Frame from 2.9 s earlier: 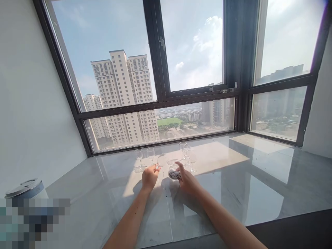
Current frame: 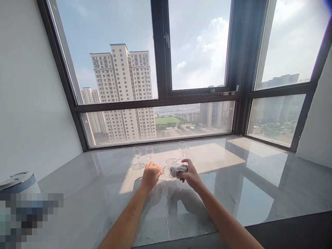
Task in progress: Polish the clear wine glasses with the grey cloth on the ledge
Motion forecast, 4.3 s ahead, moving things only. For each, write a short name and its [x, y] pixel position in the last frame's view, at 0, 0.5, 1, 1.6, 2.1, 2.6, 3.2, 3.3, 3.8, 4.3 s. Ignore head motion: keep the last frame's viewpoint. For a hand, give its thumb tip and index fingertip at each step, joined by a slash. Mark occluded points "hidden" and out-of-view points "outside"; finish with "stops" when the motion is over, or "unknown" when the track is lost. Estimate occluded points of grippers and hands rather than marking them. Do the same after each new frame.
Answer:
grey cloth: [178, 171] [177, 170] [176, 172] [187, 162] [183, 166] [182, 165] [181, 167] [181, 167] [179, 168] [187, 162]
clear wine glass: [169, 171] [170, 170] [171, 171] [172, 155] [172, 148] stops
clear wine glass: [150, 152] [150, 152] [150, 152] [150, 152] [150, 152] [151, 150] [153, 151] [163, 153] [172, 168] [176, 164]
left hand: [162, 172]/[163, 175] [160, 171]/[163, 175] [166, 165]/[166, 166] unknown
right hand: [178, 173]/[182, 163] [179, 171]/[182, 162] [175, 173]/[180, 164] [187, 163]/[192, 157] [185, 170]/[185, 161] [184, 170]/[185, 161] [184, 171]/[184, 162] [184, 171]/[183, 162] [182, 172]/[182, 163] [189, 163]/[193, 158]

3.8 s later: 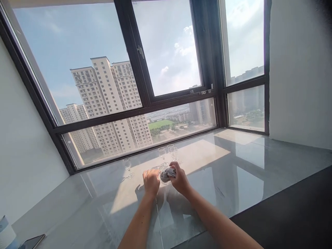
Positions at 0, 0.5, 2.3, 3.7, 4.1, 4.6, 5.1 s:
grey cloth: [168, 174] [175, 165] [173, 167] [174, 166] [174, 167] [171, 171] [170, 171]
clear wine glass: [163, 174] [165, 170] [163, 168] [162, 165] [164, 158] stops
clear wine glass: [127, 163] [127, 163] [127, 163] [127, 163] [127, 163] [127, 165] [142, 162]
left hand: [157, 175]/[160, 178] [160, 175]/[164, 178] [157, 172]/[159, 173] [168, 173]/[165, 173] [165, 170]/[163, 167] [132, 173]/[123, 171] [142, 170]/[141, 169]
right hand: [172, 177]/[170, 168] [177, 166]/[180, 161] [174, 168]/[177, 163] [175, 167]/[178, 161] [175, 168]/[177, 162] [172, 171]/[173, 165] [172, 172]/[172, 165]

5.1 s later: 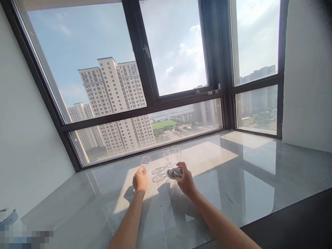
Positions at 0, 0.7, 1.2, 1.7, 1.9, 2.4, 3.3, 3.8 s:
grey cloth: [174, 173] [171, 176] [180, 167] [175, 175] [172, 177] [175, 169] [171, 177] [199, 147]
clear wine glass: [146, 163] [165, 176] [167, 174] [166, 176] [167, 178] [163, 174] [165, 173] [174, 168]
left hand: [146, 170]/[145, 169] [156, 179]/[158, 182] [158, 179]/[159, 181] [156, 180]/[158, 181] [158, 179]/[160, 182] [157, 179]/[159, 181] [157, 170]/[157, 170] [174, 182]/[172, 181]
right hand: [176, 174]/[177, 167] [172, 177]/[174, 169] [180, 166]/[185, 162] [173, 176]/[177, 169] [171, 178]/[175, 171] [177, 168]/[181, 165] [171, 175]/[175, 169] [198, 147]/[207, 145]

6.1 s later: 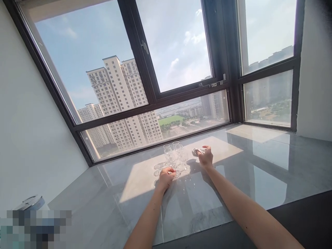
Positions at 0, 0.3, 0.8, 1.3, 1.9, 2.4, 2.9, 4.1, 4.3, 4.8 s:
grey cloth: [198, 151] [198, 152] [198, 153] [196, 157] [194, 157] [196, 152] stops
clear wine glass: [169, 156] [169, 156] [169, 156] [169, 156] [169, 156] [169, 156] [169, 156] [135, 167] [130, 165] [130, 162]
clear wine glass: [174, 159] [174, 159] [171, 162] [160, 167] [136, 161] [134, 159] stops
left hand: [176, 173]/[175, 172] [178, 177]/[177, 176] [175, 175]/[175, 176] [166, 180]/[165, 184] [141, 171]/[141, 174] [140, 168]/[138, 171] [152, 168]/[152, 174] [147, 181]/[144, 178] [142, 179]/[140, 176] [148, 176]/[150, 175]
right hand: [198, 150]/[203, 147] [198, 151]/[202, 147] [197, 152]/[202, 148] [198, 158]/[198, 151] [198, 164]/[196, 153] [199, 159]/[200, 147] stops

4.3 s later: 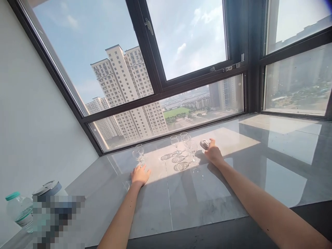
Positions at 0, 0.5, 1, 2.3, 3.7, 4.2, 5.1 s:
clear wine glass: [175, 140] [175, 140] [175, 140] [175, 140] [152, 151] [148, 150] [148, 148]
clear wine glass: [192, 147] [192, 147] [193, 147] [133, 162] stops
left hand: [149, 169]/[146, 166] [155, 166]/[156, 166] [204, 170]/[201, 160] [141, 175]/[142, 180] [164, 165]/[161, 163] [159, 160]/[155, 157] [158, 159]/[155, 157]

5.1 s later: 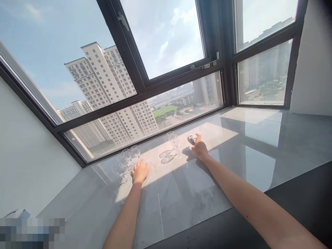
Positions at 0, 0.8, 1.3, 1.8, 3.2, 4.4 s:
clear wine glass: [174, 140] [174, 141] [136, 162] [132, 163] stops
clear wine glass: [171, 136] [171, 136] [171, 136] [171, 136] [145, 163] [136, 167]
left hand: [147, 163]/[144, 162] [183, 159]/[182, 153] [150, 172]/[148, 168] [148, 170]/[143, 167] [158, 177]/[156, 170] [159, 180]/[153, 188]

